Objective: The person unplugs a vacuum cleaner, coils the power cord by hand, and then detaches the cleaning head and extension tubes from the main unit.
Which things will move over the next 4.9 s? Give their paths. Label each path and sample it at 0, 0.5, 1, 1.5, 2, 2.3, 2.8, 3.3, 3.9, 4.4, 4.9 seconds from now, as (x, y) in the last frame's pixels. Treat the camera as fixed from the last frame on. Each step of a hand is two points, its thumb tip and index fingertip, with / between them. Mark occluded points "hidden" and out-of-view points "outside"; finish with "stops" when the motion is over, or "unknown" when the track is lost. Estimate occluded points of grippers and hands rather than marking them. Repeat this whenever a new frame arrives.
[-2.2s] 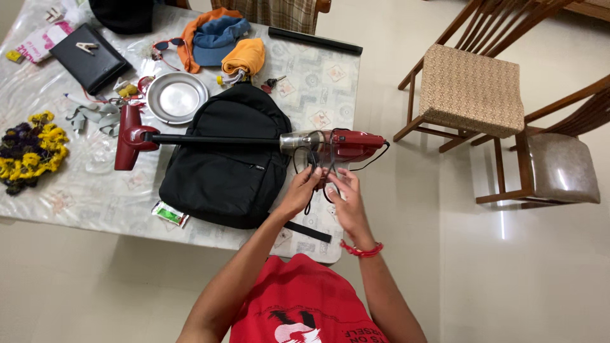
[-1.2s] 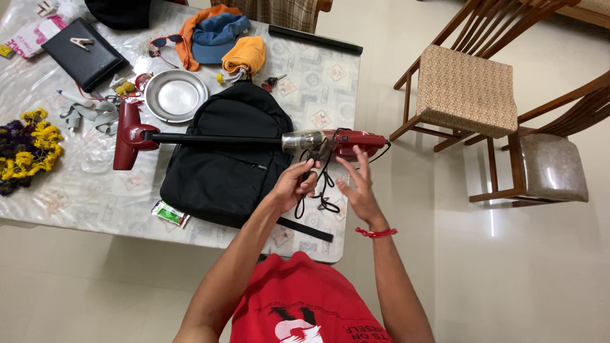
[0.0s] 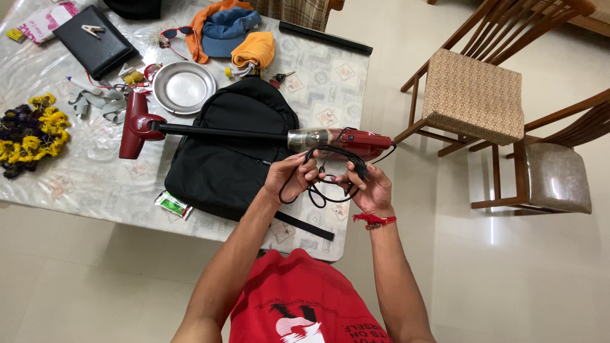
black power cord: (326, 175) (321, 170) (274, 161) (213, 153) (226, 158) (205, 162) (240, 166) (299, 192) (317, 185) (295, 165) (275, 161)
left hand: (303, 157)/(316, 156) (304, 139)/(311, 152) (245, 134)/(254, 146) (155, 131)/(167, 138) (179, 137)/(191, 150) (150, 139)/(162, 150) (205, 144)/(218, 155) (273, 161)/(281, 174) (304, 156)/(305, 158) (276, 137)/(279, 138) (256, 136)/(262, 138)
right hand: (372, 165)/(353, 169) (370, 161)/(350, 157) (296, 175)/(307, 149) (342, 198)/(335, 186) (256, 197)/(258, 190) (306, 189)/(311, 189) (331, 198)/(342, 203) (320, 178)/(320, 172) (349, 186)/(335, 185) (388, 181)/(371, 185) (344, 174)/(340, 176)

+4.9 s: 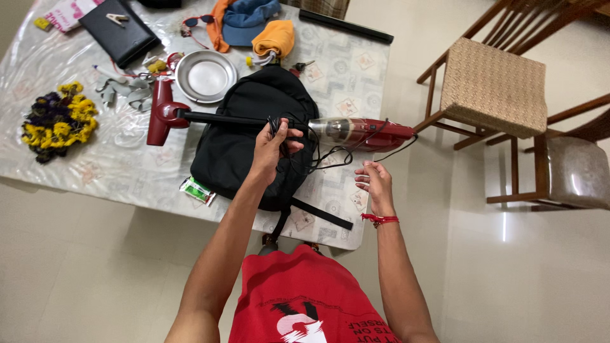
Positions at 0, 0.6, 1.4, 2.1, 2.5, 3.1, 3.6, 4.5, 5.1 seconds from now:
black power cord: (301, 147) (291, 154) (295, 161) (363, 169) (351, 173) (286, 164) (256, 152) (271, 154) (329, 177)
left hand: (284, 122)/(289, 124) (270, 137)/(276, 138) (270, 129)/(283, 135) (369, 153)/(372, 165) (359, 152)/(354, 163) (271, 140)/(274, 152) (230, 126)/(238, 136) (241, 119)/(257, 124) (321, 139)/(331, 148)
right hand: (367, 162)/(362, 164) (345, 158)/(347, 139) (375, 175)/(365, 165) (376, 176)/(374, 177) (381, 148)/(388, 139) (321, 166)/(318, 161) (369, 161)/(366, 160) (359, 190)/(362, 196) (378, 201)/(393, 186)

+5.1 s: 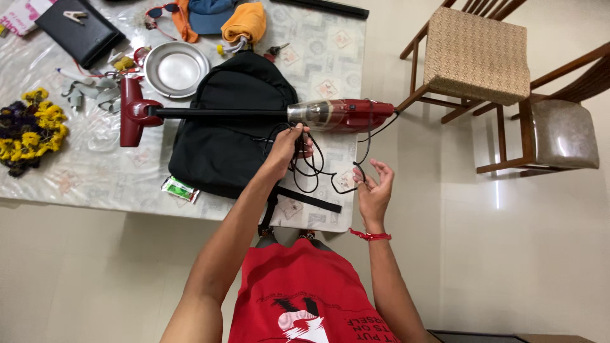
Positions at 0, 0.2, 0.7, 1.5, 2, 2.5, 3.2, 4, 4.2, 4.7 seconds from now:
black power cord: (310, 162) (324, 170) (351, 186) (376, 179) (391, 181) (387, 172) (319, 184) (315, 179) (313, 179) (326, 175)
left hand: (298, 124)/(309, 132) (321, 134)/(328, 143) (354, 145)/(353, 175) (369, 169)/(377, 162) (383, 180)/(383, 172) (372, 174)/(367, 170) (300, 197)/(311, 180) (312, 202)/(309, 189) (312, 197)/(308, 187) (319, 205)/(311, 208)
right hand: (361, 182)/(375, 165) (365, 187)/(365, 178) (383, 180)/(381, 167) (371, 184)/(381, 160) (398, 183)/(414, 162) (387, 188)/(389, 187) (327, 208)/(315, 197) (325, 181)/(319, 167) (323, 205)/(318, 191) (333, 195)/(335, 194)

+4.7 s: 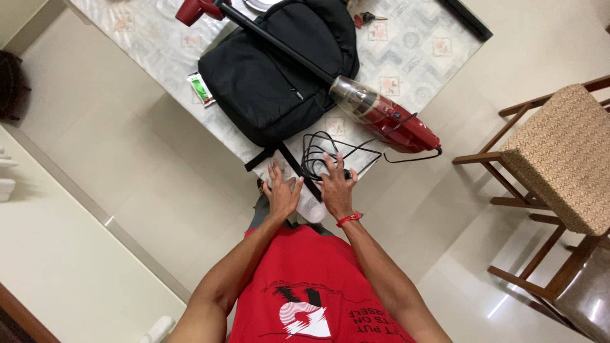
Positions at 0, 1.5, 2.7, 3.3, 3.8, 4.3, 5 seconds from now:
black power cord: (326, 158) (339, 152) (296, 195) (323, 188) (315, 154) (304, 118) (313, 199)
left hand: (302, 181)/(296, 179) (336, 131)/(333, 145) (318, 188)/(307, 204) (336, 166)/(341, 183) (309, 111)/(321, 111) (307, 86)/(317, 85) (334, 182)/(336, 198)
right hand: (320, 181)/(322, 181) (404, 227)/(409, 224) (328, 193)/(337, 190) (335, 201)/(347, 187) (359, 218)/(364, 213) (351, 232)/(340, 216) (345, 186)/(346, 176)

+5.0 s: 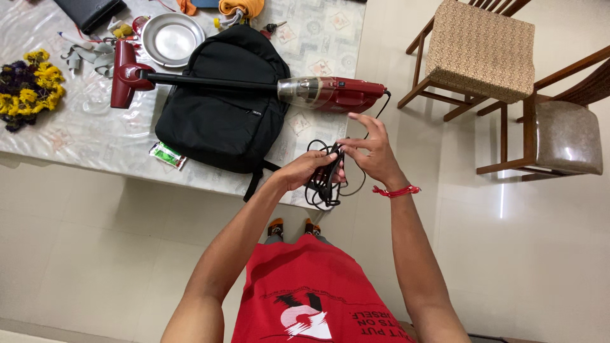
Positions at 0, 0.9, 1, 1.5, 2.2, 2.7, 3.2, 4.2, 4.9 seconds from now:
black power cord: (325, 175) (299, 135) (295, 136) (273, 145) (332, 175) (326, 176) (316, 165) (315, 164) (367, 155)
left hand: (333, 152)/(340, 165) (297, 112)/(304, 122) (292, 113)/(300, 122) (269, 114)/(278, 118) (337, 149)/(345, 166) (338, 152)/(341, 174) (316, 134)/(322, 153) (318, 133)/(324, 145) (376, 159)/(366, 170)
right hand: (343, 149)/(340, 139) (347, 182)/(349, 162) (347, 180)/(348, 162) (345, 176)/(344, 175) (347, 151)/(349, 148) (354, 151)/(352, 145) (353, 161)/(352, 159) (373, 163)/(397, 138) (371, 174)/(374, 141)

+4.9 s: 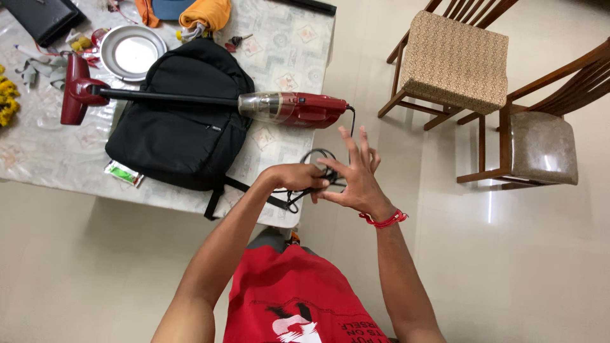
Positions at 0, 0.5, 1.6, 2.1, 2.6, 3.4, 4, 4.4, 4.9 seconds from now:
black power cord: (316, 177) (316, 173) (402, 83) (364, 51) (300, 19) (290, 10) (290, 25) (287, 29) (287, 29)
red stick vacuum cleaner: (249, 105) (249, 105) (249, 105) (240, 113) (226, 100) (220, 96) (222, 99) (229, 94) (232, 95)
left hand: (328, 181)/(319, 192) (325, 180)/(319, 176) (347, 124)/(332, 87) (323, 119)/(316, 90) (304, 91)/(297, 66) (284, 56)/(261, 43) (266, 72)/(247, 61) (263, 82)/(242, 62) (262, 104)/(225, 65)
right hand: (318, 199)/(321, 165) (328, 178)/(333, 172) (425, 77)/(425, 83) (383, 31)/(383, 42) outside (302, 44)/(292, 40) (297, 34)/(292, 31) (273, 52)/(269, 49) (266, 64)/(273, 67)

